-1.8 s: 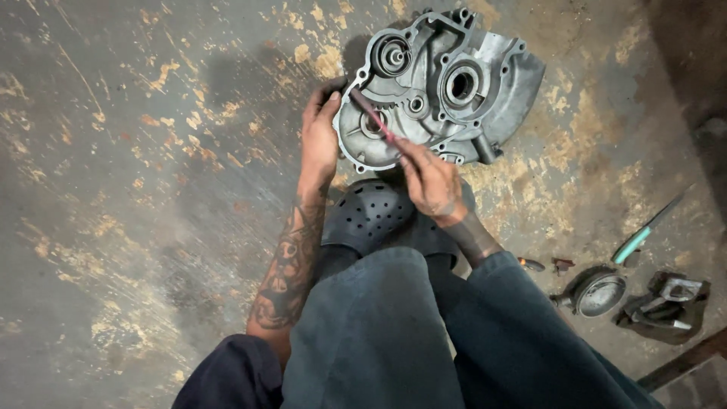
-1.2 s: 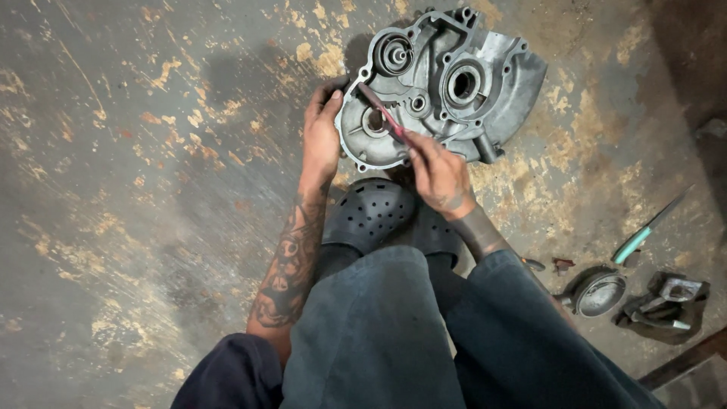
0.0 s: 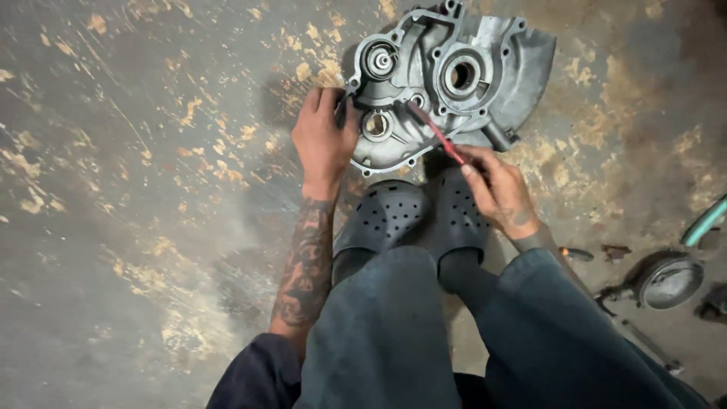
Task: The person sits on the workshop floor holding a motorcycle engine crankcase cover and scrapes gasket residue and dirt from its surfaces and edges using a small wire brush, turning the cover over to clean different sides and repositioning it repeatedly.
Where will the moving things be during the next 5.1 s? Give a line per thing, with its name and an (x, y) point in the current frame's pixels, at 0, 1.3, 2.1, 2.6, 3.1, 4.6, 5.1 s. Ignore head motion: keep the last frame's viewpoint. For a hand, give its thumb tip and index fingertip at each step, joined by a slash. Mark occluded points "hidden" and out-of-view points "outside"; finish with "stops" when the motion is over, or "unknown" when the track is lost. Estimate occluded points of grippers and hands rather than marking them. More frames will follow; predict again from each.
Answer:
silver metal crankcase cover: (445, 86) (460, 89) (451, 101) (465, 68) (450, 37) (441, 100) (435, 112)
small red-handled wire brush: (444, 141) (552, 130) (533, 129) (597, 85) hidden (532, 133) (520, 138)
left hand: (354, 100)/(343, 96) (370, 117)/(364, 83) (447, 62)/outside (411, 57)/(402, 5) (406, 42)/outside (423, 119)/(371, 76) (416, 137)/(373, 81)
right hand: (466, 168)/(458, 149) (512, 149)/(519, 154) (482, 146)/(498, 150) (533, 93)/(571, 90) unknown

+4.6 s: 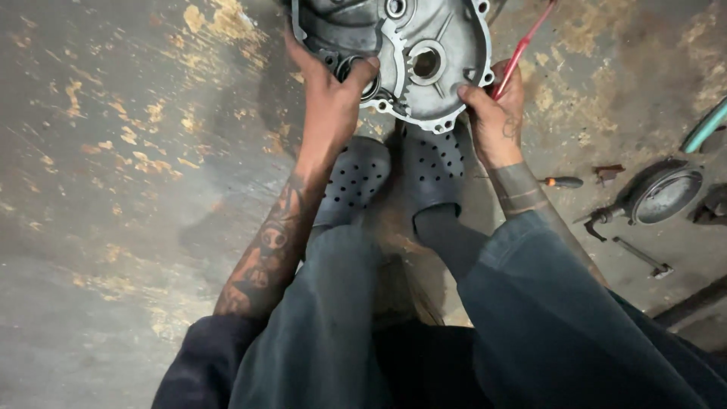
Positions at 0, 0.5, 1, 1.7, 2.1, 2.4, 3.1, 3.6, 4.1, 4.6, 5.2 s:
silver metal crankcase cover: (392, 28) (388, 46) (386, 47) (381, 57) (382, 54) (381, 55) (374, 59) (380, 54) (383, 48) (371, 36) (378, 14)
small red-handled wire brush: (523, 45) (508, 55) (503, 52) (495, 67) (476, 122) (436, 131) (418, 138) (438, 133) (456, 128) (455, 120) (437, 100)
left hand: (368, 65)/(289, 18) (367, 89)/(289, 27) (378, 106)/(294, 51) (374, 117)/(294, 66) (370, 122)/(298, 74) (369, 122)/(294, 75) (369, 127)/(293, 82) (372, 135)/(291, 88) (367, 132)/(296, 83) (361, 95)/(279, 47) (351, 49)/outside
right hand: (466, 93)/(488, 74) (457, 98)/(481, 79) (453, 109)/(470, 62) (447, 113)/(479, 78) (492, 143)/(497, 148) (463, 152)/(445, 119) (453, 163)/(425, 133) (470, 159)/(446, 130) (485, 154)/(452, 122) (480, 149)/(454, 112) (458, 133)/(443, 94)

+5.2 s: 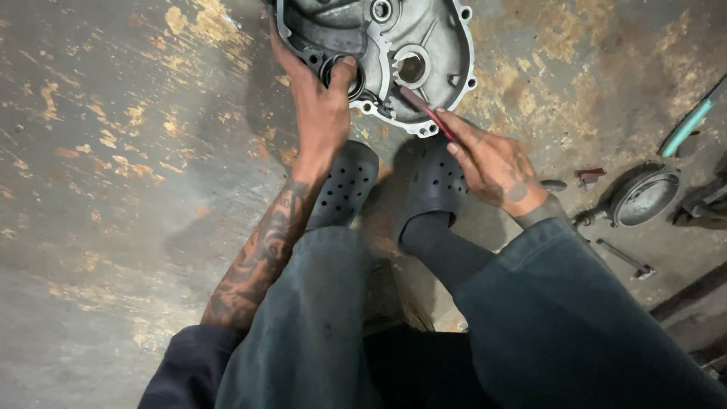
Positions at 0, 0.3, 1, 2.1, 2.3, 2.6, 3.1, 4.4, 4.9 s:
silver metal crankcase cover: (377, 34) (374, 32) (376, 30) (385, 12) (382, 12) (386, 11) (386, 11) (372, 20) (367, 18)
small red-handled wire brush: (435, 117) (419, 120) (442, 107) (453, 92) (455, 108) (441, 110) (471, 89) (444, 112) (479, 56)
left hand: (350, 67)/(277, 19) (346, 63)/(274, 17) (349, 59)/(277, 15) (364, 90)/(343, 34) (363, 91)/(340, 36) (376, 104)/(343, 35) (373, 105)/(331, 31) (365, 106)/(340, 48) (410, 130)/(373, 57)
right hand: (454, 149)/(441, 111) (480, 170)/(465, 151) (482, 132)/(439, 98) (518, 104)/(485, 76) (483, 117)/(456, 97) (488, 111)/(465, 94) (498, 92)/(488, 78) (480, 113)/(468, 95) (495, 45)/(471, 38)

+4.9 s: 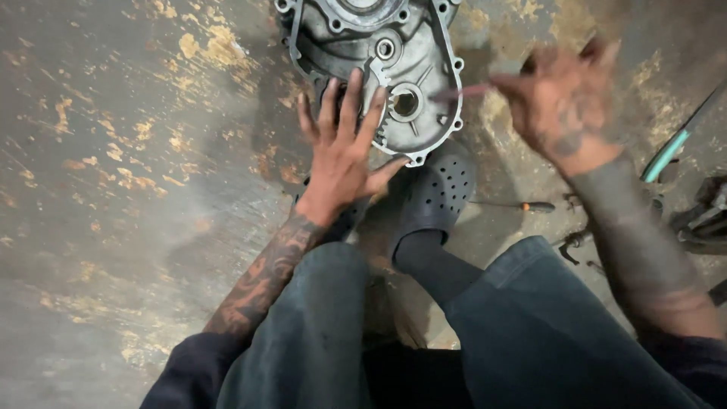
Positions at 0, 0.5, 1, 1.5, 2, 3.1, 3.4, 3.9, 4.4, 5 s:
silver metal crankcase cover: (375, 53) (377, 54) (377, 56) (372, 55) (373, 57) (361, 40) (364, 18) (436, 11) (488, 55) (461, 41)
small red-handled wire brush: (477, 89) (467, 107) (444, 89) (447, 98) (439, 68) (447, 71) (430, 95) (571, 79) (561, 90) (560, 88)
left hand: (413, 154)/(380, 87) (412, 153)/(386, 86) (411, 154)/(380, 84) (410, 153)/(376, 85) (410, 153)/(375, 85) (352, 126)/(322, 95) (333, 96)/(302, 18) (344, 95)/(371, 23) (354, 109)/(381, 69) (324, 108)/(363, 42)
right hand: (491, 79)/(469, 72) (491, 83)/(471, 81) (470, 74)/(451, 65) (459, 96)/(464, 70) (471, 71)/(448, 59) (420, 101)/(433, 87) (410, 107)/(413, 91) (545, 90)/(546, 75) (549, 92)/(551, 79) (543, 99)/(542, 85)

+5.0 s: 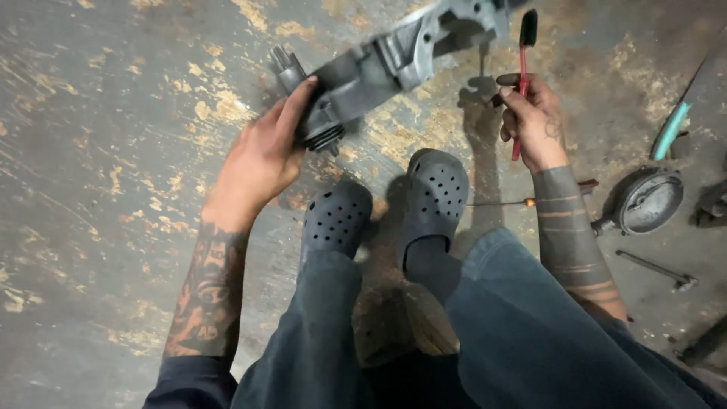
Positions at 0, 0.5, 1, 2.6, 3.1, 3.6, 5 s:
silver metal crankcase cover: (398, 59) (401, 63) (360, 45) (315, 86) (333, 81) (331, 74) (341, 68)
small red-handled wire brush: (523, 80) (511, 89) (521, 89) (422, 129) (404, 133) (425, 81) (397, 140)
left hand: (292, 139)/(309, 78) (295, 143)/(316, 79) (277, 138)/(292, 58) (316, 150)/(256, 104) (327, 160)/(291, 100) (321, 162)/(300, 97) (300, 137)/(268, 70)
right hand: (507, 93)/(505, 81) (498, 99)/(496, 89) (506, 102)/(502, 92) (487, 112)/(466, 106) (467, 126)/(439, 108) (442, 93)/(431, 84) (416, 134)/(411, 131)

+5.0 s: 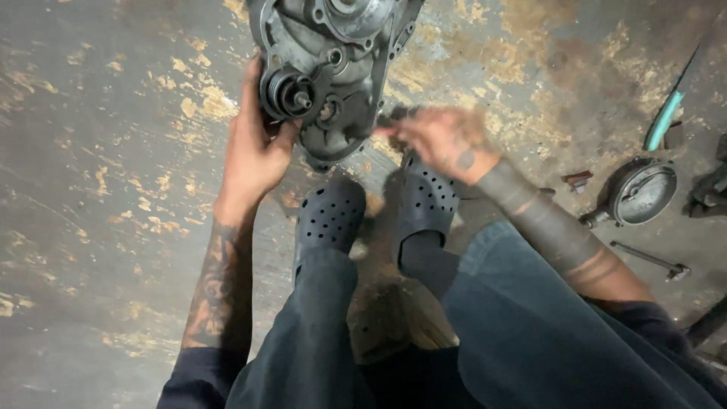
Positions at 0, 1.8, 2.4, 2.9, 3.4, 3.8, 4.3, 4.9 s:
silver metal crankcase cover: (332, 55) (305, 45) (309, 42) (329, 9) outside (454, 23) outside outside
small red-handled wire brush: (389, 132) (339, 108) (364, 89) (520, 116) (541, 114) (605, 119) outside outside
left hand: (290, 127)/(256, 56) (262, 98)/(209, 44) (253, 95)/(206, 42) (394, 153)/(384, 97) (334, 118)/(339, 70) (436, 77)/(422, 70) unknown
right hand: (408, 126)/(402, 123) (348, 108)/(334, 103) (366, 88)/(376, 114) (525, 114)/(509, 125) (540, 125)/(528, 129) (601, 136)/(576, 135) outside outside

